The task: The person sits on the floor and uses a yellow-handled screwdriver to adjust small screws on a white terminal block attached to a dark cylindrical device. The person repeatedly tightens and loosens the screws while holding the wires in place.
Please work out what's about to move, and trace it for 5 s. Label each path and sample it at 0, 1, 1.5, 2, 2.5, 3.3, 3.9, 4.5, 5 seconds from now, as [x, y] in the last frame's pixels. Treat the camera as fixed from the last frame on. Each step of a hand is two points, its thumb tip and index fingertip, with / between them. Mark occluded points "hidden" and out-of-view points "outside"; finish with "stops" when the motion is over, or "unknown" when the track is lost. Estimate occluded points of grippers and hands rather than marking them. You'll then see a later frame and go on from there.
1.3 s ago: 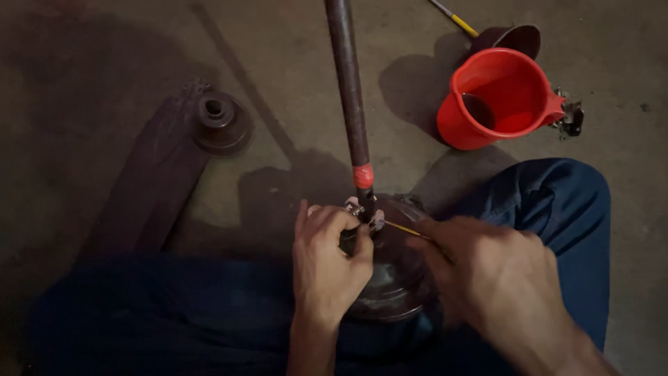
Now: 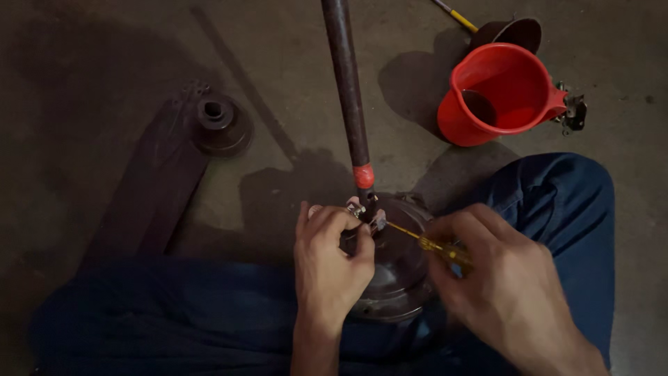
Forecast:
right hand: [427, 260]/[434, 232] [434, 260]/[445, 238] [430, 253]/[445, 237] [434, 258]/[438, 235] [433, 257]/[443, 239] [428, 249]/[445, 241] [429, 257]/[437, 237] [427, 259]/[439, 234] [429, 260]/[443, 239]

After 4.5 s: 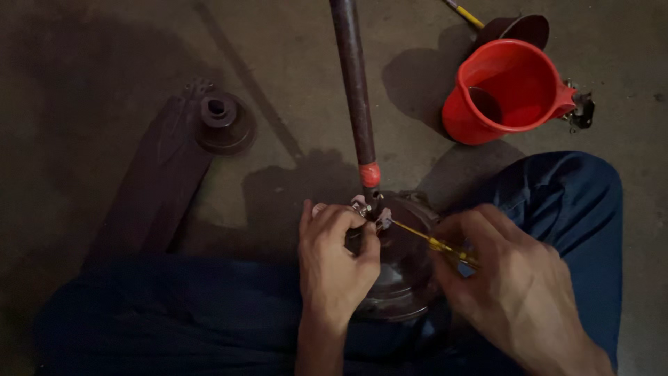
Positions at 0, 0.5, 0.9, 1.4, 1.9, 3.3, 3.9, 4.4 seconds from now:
yellow-handled screwdriver: [436, 243] [438, 243] [439, 240] [439, 239] [399, 222] [414, 227] [420, 236] [419, 242]
right hand: [431, 256]/[443, 231] [433, 257]/[447, 235] [439, 258]/[452, 242] [433, 255]/[442, 235] [467, 257]/[418, 226] [430, 240]/[420, 226] [457, 295]/[399, 230] [420, 260]/[417, 235]

